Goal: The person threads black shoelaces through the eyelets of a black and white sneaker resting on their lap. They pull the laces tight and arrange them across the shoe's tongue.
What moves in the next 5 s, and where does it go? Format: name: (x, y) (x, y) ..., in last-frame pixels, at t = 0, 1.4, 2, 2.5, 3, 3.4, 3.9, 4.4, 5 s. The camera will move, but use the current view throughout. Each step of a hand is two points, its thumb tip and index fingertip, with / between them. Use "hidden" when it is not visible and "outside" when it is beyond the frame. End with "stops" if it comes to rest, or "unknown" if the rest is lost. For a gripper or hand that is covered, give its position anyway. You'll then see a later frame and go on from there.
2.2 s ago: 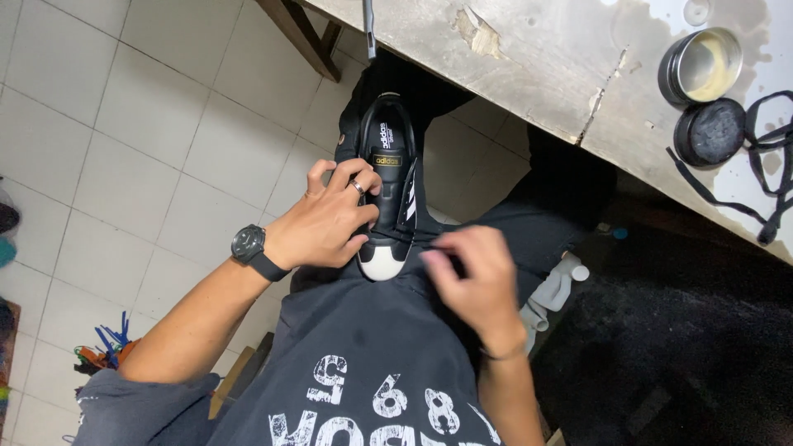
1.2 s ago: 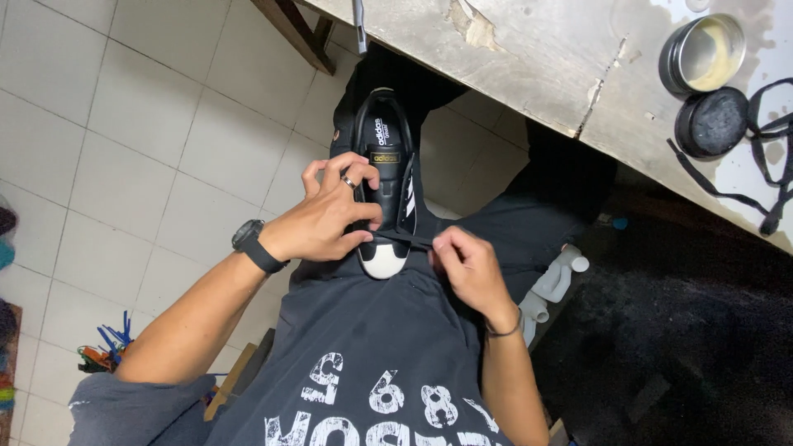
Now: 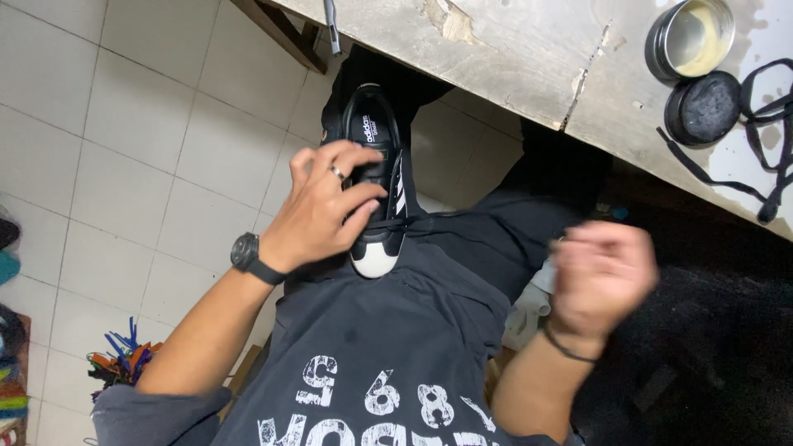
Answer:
black shoelace: (446, 221) (403, 221) (385, 215) (381, 209) (291, 187) (388, 225) (346, 203) (386, 230) (463, 274)
left hand: (375, 203)/(381, 200) (383, 219)/(386, 216) (379, 203)/(372, 205) (374, 200)/(365, 201) outside (375, 220)/(382, 206) (283, 166)/(272, 170) (305, 214)/(272, 244) (456, 217)/(468, 203)
right hand: (586, 246)/(589, 238) (404, 224)/(404, 227) (373, 231)/(380, 224) (396, 233)/(399, 228) (399, 231)/(403, 231) (397, 232)/(405, 231) (398, 227)/(399, 227) (395, 232)/(405, 223) (548, 358)/(536, 354)

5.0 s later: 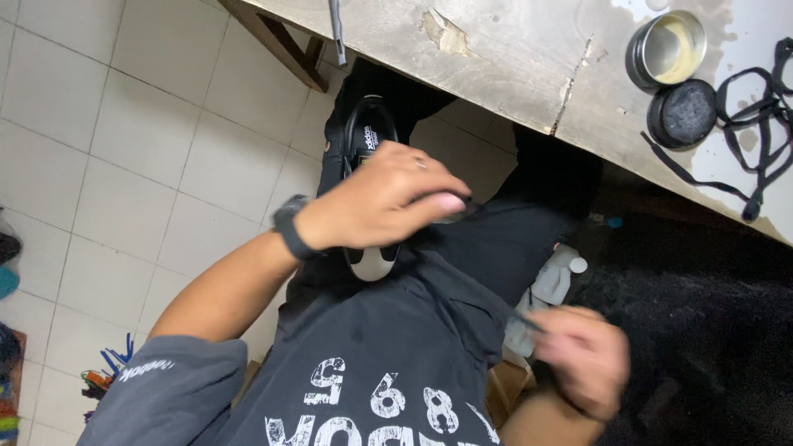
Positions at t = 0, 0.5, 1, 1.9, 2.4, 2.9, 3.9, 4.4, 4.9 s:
black shoelace: (465, 266) (435, 252) (405, 238) (361, 229) (347, 233) (347, 228) (409, 224) (390, 223) (405, 222)
left hand: (458, 205)/(469, 195) (321, 181)/(336, 182) (403, 253)/(404, 256) (335, 237)/(346, 243) (332, 232)/(328, 247) (337, 226)/(330, 234) (350, 240)/(340, 247) (351, 243)/(342, 229) (348, 238)/(349, 233)

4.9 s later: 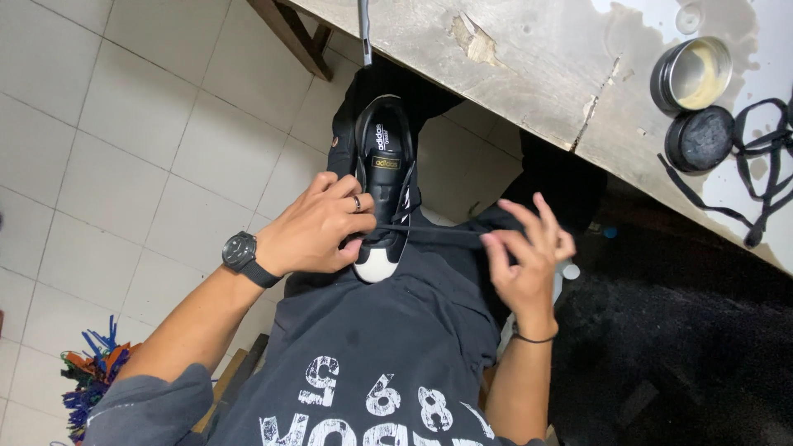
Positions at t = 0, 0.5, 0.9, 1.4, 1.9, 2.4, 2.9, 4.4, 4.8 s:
black shoelace: (415, 229) (450, 232) (500, 260) (402, 254) (416, 223) (408, 216) (407, 220) (394, 216) (323, 184)
left hand: (356, 242)/(358, 238) (371, 237)/(369, 219) (379, 239)/(363, 228) (305, 245)/(294, 259) (389, 226)/(385, 210) (388, 206)/(390, 202) (392, 215)/(393, 214) (393, 209)/(387, 210) (91, 90)/(80, 99)
right hand: (484, 233)/(493, 244) (602, 255)/(592, 268) (723, 306)/(681, 320) (566, 267)/(562, 289) (618, 263)/(605, 266) (416, 217)/(411, 213) (416, 224)/(417, 233) (405, 229)/(411, 234) (418, 235)/(420, 237)

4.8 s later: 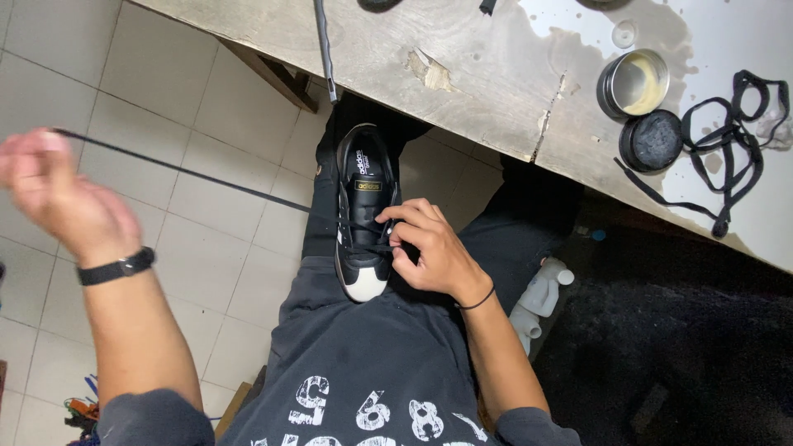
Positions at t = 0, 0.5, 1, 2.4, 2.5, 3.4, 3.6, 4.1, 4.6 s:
black shoelace: (304, 207) (386, 234) (348, 219) (382, 242) (380, 243) (429, 279) (375, 236) (462, 303) hidden
left hand: (83, 138)/(73, 147) (377, 233)/(379, 225) (281, 185)/(270, 188) (373, 237)/(378, 231) (373, 236)/(378, 232) (430, 271)/(418, 291) (556, 302)/(543, 310) (413, 287)/(400, 297) (369, 253)/(367, 251)
right hand: (398, 248)/(400, 251) (396, 252)/(401, 249) (395, 241)/(394, 242) (378, 249)/(377, 273) (376, 248)/(376, 272) (408, 269)/(410, 285) (419, 287)/(419, 304) (548, 312)/(545, 336) unknown

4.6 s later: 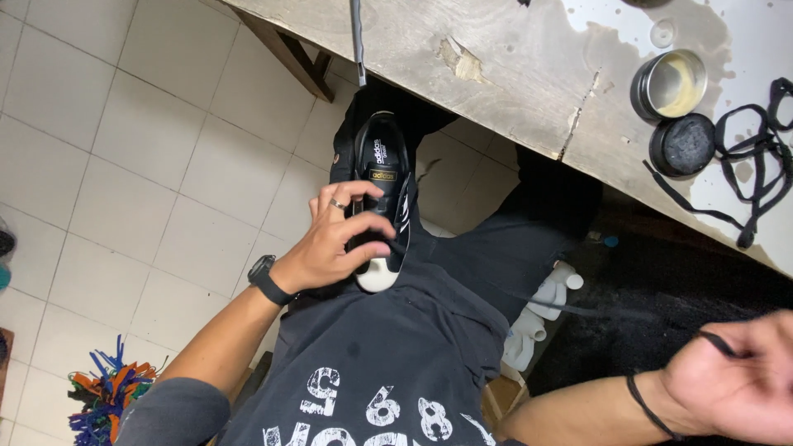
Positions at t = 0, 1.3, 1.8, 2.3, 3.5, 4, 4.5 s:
black shoelace: hidden (357, 235) (362, 230) (369, 230) (387, 226) (414, 230) (449, 232)
left hand: (384, 245)/(382, 242) (345, 236)/(336, 250) (351, 227)/(345, 239) (383, 266)/(368, 215) (355, 237)/(342, 234) (355, 242)/(354, 242) (357, 232)/(368, 221)

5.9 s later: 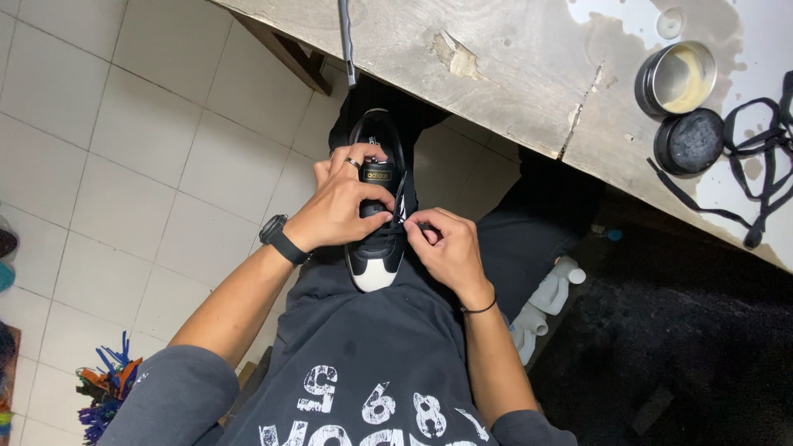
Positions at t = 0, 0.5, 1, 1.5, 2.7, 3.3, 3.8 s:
black shoelace: (395, 225) (395, 225) (385, 219) (377, 213) (388, 228) (395, 224) (389, 234)
left hand: (388, 218)/(387, 211) (390, 219)/(386, 216) (386, 210)/(380, 210) (330, 180)/(327, 183) (388, 207)/(377, 210) (383, 217)/(385, 209) (381, 211)/(368, 214)
right hand: (409, 224)/(408, 226) (409, 220)/(408, 218) (387, 237)/(396, 235) (407, 231)/(411, 231) (405, 223)/(407, 223) (402, 228)/(418, 197) (398, 238)/(400, 254)

